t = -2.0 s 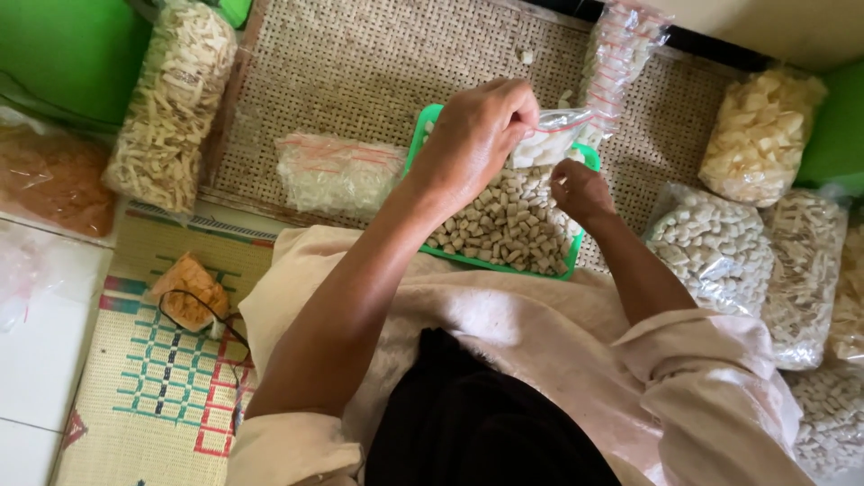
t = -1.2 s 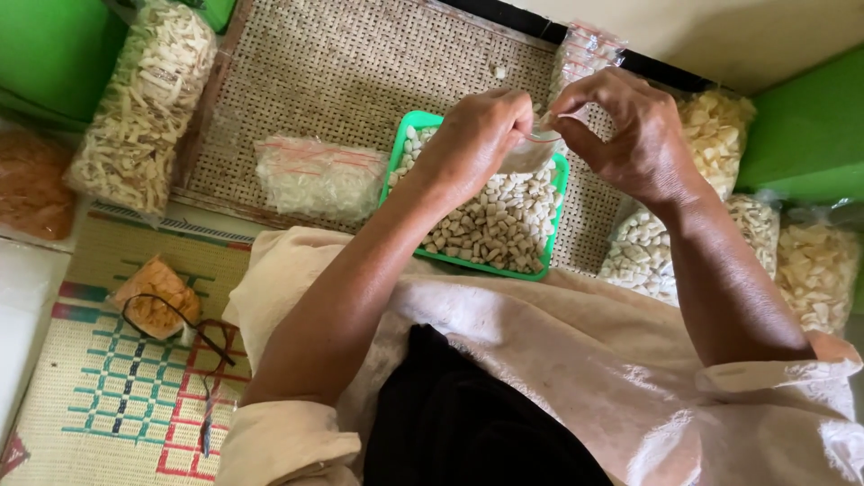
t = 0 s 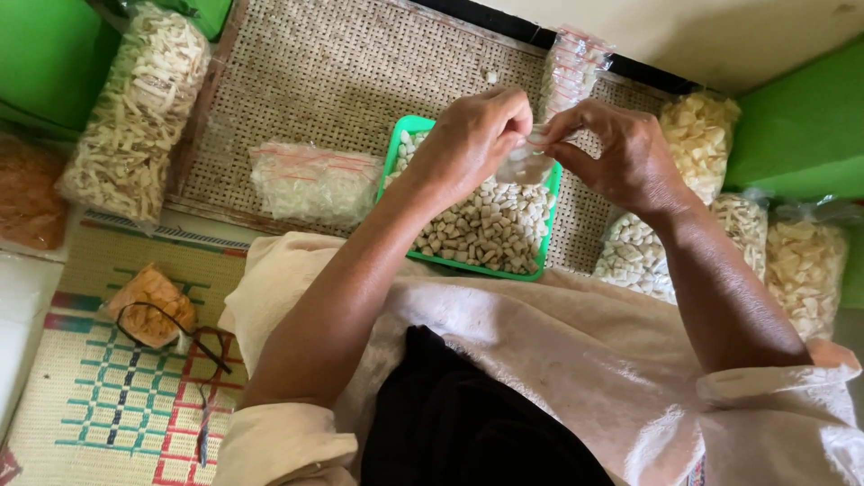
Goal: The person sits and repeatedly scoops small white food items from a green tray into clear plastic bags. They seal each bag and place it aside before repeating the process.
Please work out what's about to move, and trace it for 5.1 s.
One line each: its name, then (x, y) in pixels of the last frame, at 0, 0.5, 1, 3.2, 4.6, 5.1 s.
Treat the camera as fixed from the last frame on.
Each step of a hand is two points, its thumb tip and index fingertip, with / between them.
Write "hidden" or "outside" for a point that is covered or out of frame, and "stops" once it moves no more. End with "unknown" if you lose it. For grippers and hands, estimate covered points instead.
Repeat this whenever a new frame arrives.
left hand: (513, 134)/(513, 140) (518, 152)/(518, 150) (514, 158)/(531, 129) (391, 78)/(378, 46) (363, 196)/(336, 179) (364, 201)/(339, 180)
right hand: (542, 152)/(551, 135) (541, 158)/(546, 142) (558, 156)/(556, 155) (631, 136)/(622, 138) (631, 220)/(618, 203) (631, 222)/(617, 207)

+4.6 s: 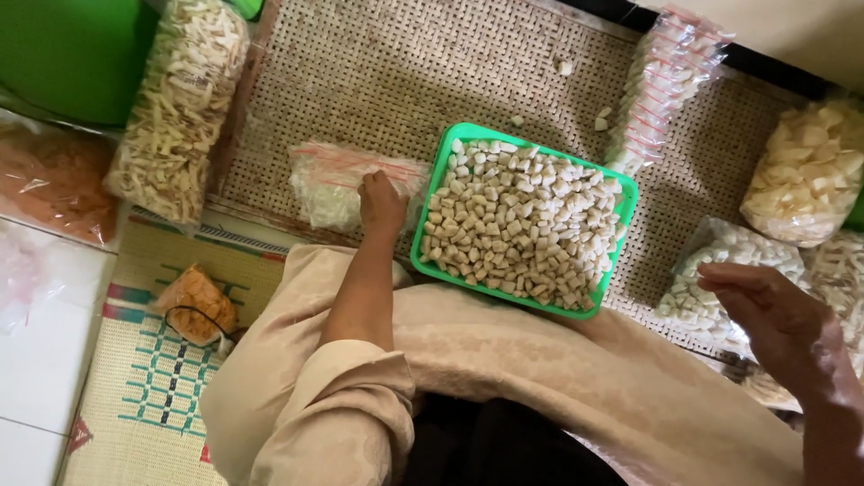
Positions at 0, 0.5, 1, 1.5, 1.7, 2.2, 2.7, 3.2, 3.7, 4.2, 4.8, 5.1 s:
small clear zip bag with red seal: hidden hidden hidden hidden (392, 126) (653, 212) (603, 272) (619, 244) (640, 251) (628, 251) (595, 271) (595, 246)
left hand: (407, 196)/(379, 176) (408, 200)/(383, 177) (381, 188)/(385, 187) (347, 181)/(347, 176) (396, 141)/(396, 141) (638, 238)/(642, 255) (606, 263)/(609, 242) (619, 267)/(593, 242) (615, 266)/(609, 244) (599, 248)/(619, 217) (561, 241)/(577, 238) (557, 237)/(573, 223)
right hand: (723, 297)/(709, 273) (722, 296)/(707, 273) (731, 303)/(714, 283) (733, 317)/(723, 290) (727, 301)/(720, 276) (681, 269)/(682, 226) (646, 275)/(658, 249) (678, 279)/(678, 262) (665, 274)/(667, 274) (672, 263)/(668, 257) (622, 257)/(610, 258) (626, 257)/(619, 257)

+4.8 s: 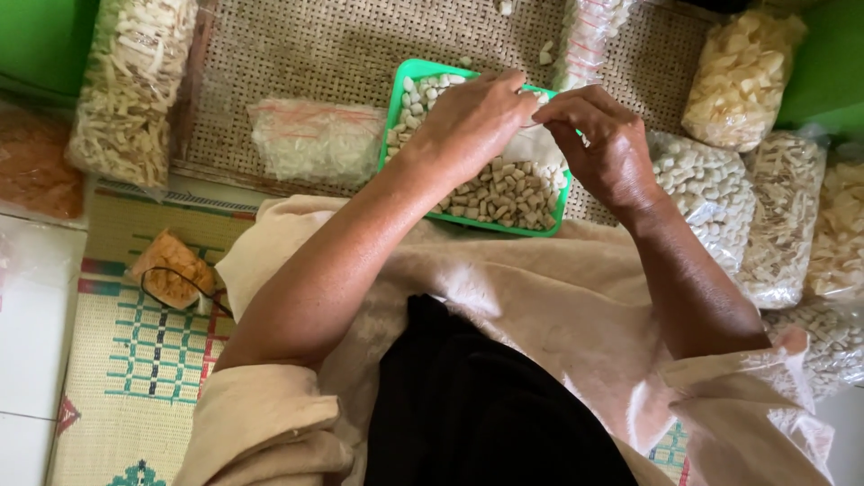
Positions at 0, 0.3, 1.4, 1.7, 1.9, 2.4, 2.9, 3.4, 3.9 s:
small clear zip bag with red seal: (532, 143) (530, 120) (504, 90) (503, 90) (502, 92) (501, 94) (500, 97) (514, 99) (527, 127)
small white food piece: hidden hidden hidden hidden hidden hidden hidden (541, 119) (544, 98)
left hand: (501, 126)/(514, 118) (498, 126)/(510, 107) (454, 101)/(479, 74) (448, 103)/(473, 79) (449, 104)/(475, 80) (445, 104)/(474, 81) (447, 102)/(473, 83) (471, 105)/(490, 82) (496, 111)/(509, 124)
right hand: (551, 118)/(539, 117) (556, 122)/(548, 117) (488, 218)/(463, 210) (489, 214)/(469, 208) (488, 215)/(467, 209) (486, 213)/(468, 212) (487, 212)/(468, 209) (534, 133)/(536, 116) (543, 110)/(559, 84)

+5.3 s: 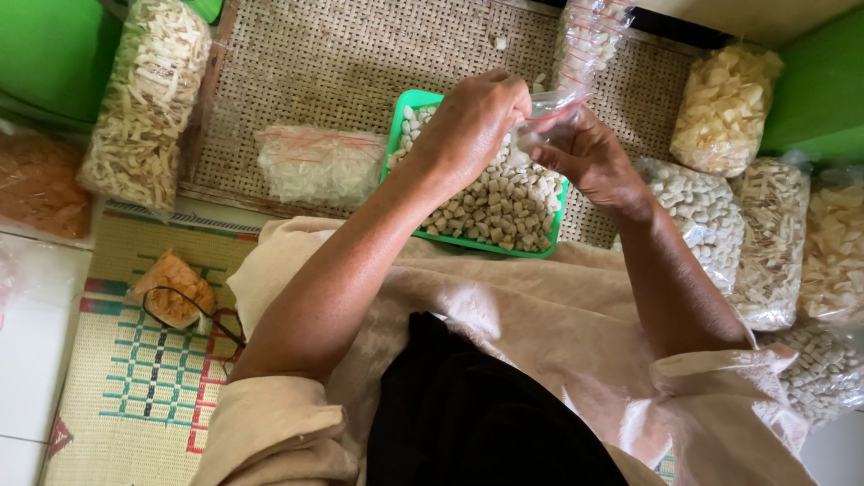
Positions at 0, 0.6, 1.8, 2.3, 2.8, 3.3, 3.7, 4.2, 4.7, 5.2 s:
small clear zip bag with red seal: (543, 124) (542, 132) (528, 111) (522, 111) (518, 110) (519, 110) (515, 112) (514, 112) (511, 108) (506, 105)
left hand: (512, 112)/(517, 125) (512, 115)/(518, 129) (480, 111)/(497, 109) (465, 108)/(493, 110) (458, 110)/(491, 107) (458, 109)/(488, 112) (454, 111)/(487, 111) (449, 113)/(485, 110) (447, 113)/(479, 108) (444, 109)/(476, 105)
right hand: (534, 154)/(533, 128) (529, 158)/(519, 147) (535, 154)/(532, 149) (513, 202)/(487, 198) (512, 204)/(499, 194) (502, 241)/(478, 234) (498, 242)/(478, 231) (492, 226)/(481, 221) (503, 178)/(497, 171) (486, 194)/(487, 178)

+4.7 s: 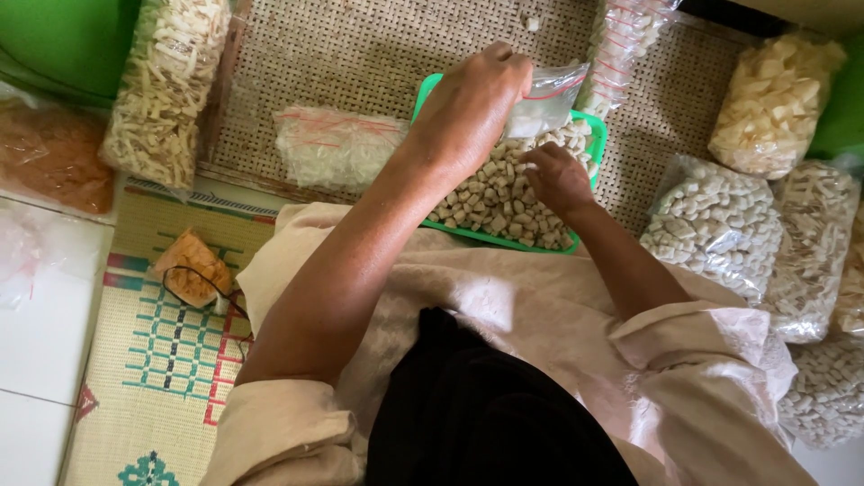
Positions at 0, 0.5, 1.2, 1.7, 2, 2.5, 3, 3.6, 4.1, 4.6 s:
small clear zip bag with red seal: (545, 100) (540, 96) (545, 109) (551, 121) (558, 138) (555, 149) (558, 146) (590, 97) (598, 119) (610, 105)
small white food piece: hidden hidden hidden (614, 95) (584, 105) hidden hidden hidden hidden hidden
left hand: (475, 103)/(510, 99) (472, 99)/(507, 96) (485, 99)/(514, 104) (522, 128)/(530, 111) (522, 136)/(538, 122) (517, 132)/(538, 127) (532, 139)/(545, 122) (564, 150)/(572, 40) (586, 166)/(590, 143) (584, 159)/(587, 94)
right hand: (528, 169)/(522, 161) (509, 185)/(510, 168) (573, 105)/(573, 97) (628, 90)/(635, 85) (582, 109)/(597, 96) (575, 130)/(570, 129) (573, 154)/(558, 144) (622, 116)/(616, 111) (618, 156)/(608, 132) (636, 135)/(636, 115)

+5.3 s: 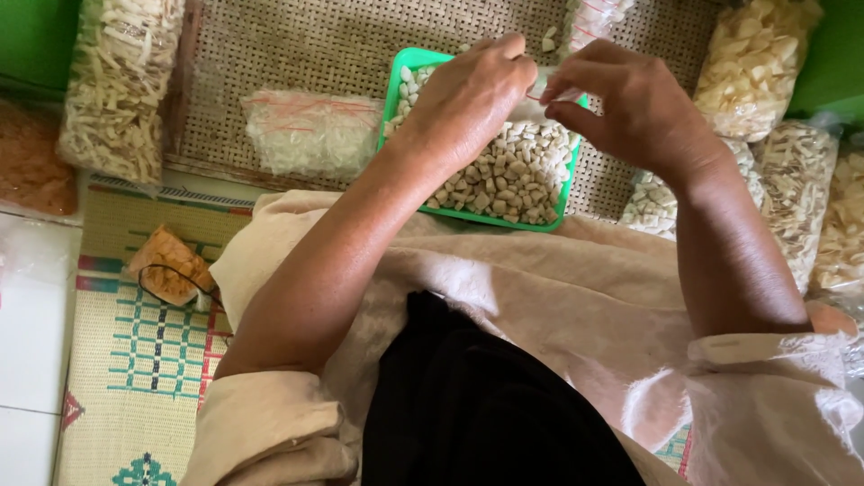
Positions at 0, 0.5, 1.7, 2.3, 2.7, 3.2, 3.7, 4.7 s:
small clear zip bag with red seal: (539, 97) (530, 82) (523, 82) (538, 105) (537, 109) (541, 111) (556, 92) (533, 78)
left hand: (520, 100)/(515, 89) (486, 88)/(503, 71) (479, 71)/(491, 77) (505, 101)/(518, 94) (501, 99)/(521, 95) (523, 109)/(525, 98) (520, 83)/(526, 88) (468, 67)/(493, 68)
right hand: (548, 111)/(550, 98) (521, 183)/(500, 181) (519, 151)/(520, 154) (570, 75)/(575, 65) (555, 92)/(565, 78) (557, 101)/(556, 70) (550, 118)/(548, 98) (527, 174)/(516, 169)

